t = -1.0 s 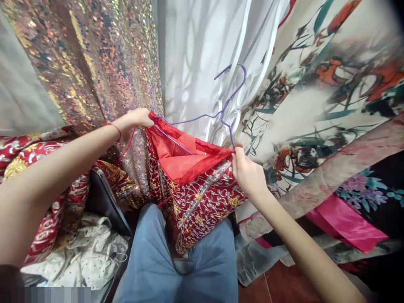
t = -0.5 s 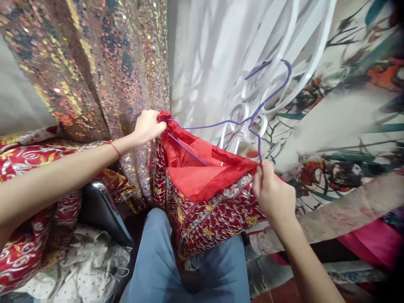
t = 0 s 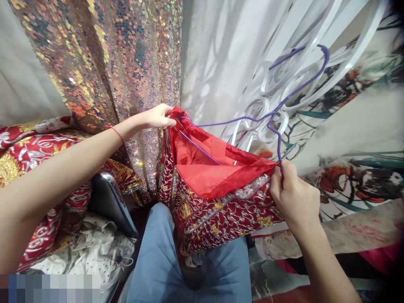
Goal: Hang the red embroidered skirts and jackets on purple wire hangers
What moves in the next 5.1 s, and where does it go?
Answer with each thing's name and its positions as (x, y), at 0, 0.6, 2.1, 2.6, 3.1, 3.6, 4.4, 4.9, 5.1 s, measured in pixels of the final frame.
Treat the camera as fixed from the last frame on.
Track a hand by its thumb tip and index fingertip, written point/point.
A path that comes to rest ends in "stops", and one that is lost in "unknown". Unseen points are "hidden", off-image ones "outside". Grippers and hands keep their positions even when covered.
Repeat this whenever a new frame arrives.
red embroidered skirt: (216, 202) (219, 203) (220, 191) (218, 188) (227, 186) (231, 185) (237, 190) (238, 199) (237, 198)
left hand: (174, 125)/(178, 125) (182, 109)/(170, 118) (190, 107)/(196, 132) (193, 135)/(196, 132) (193, 130)/(194, 129) (197, 140)/(199, 135) (181, 188)/(182, 182) (183, 193)/(184, 188) (183, 193)/(184, 187)
right hand: (274, 170)/(276, 164) (273, 176)/(275, 165) (198, 142)/(189, 133) (215, 60)/(215, 72) (182, 176)/(181, 179) (184, 175)/(182, 177) (180, 182)/(179, 184) (188, 164)/(184, 166) (187, 168)/(184, 172)

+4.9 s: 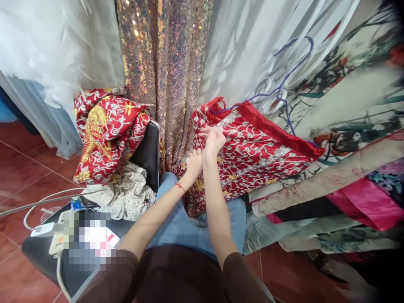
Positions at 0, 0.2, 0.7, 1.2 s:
red embroidered skirt: (243, 156) (242, 154) (242, 150) (242, 148)
left hand: (200, 155)/(200, 153) (200, 155)/(200, 153) (204, 140)/(206, 137) (204, 142)/(205, 144)

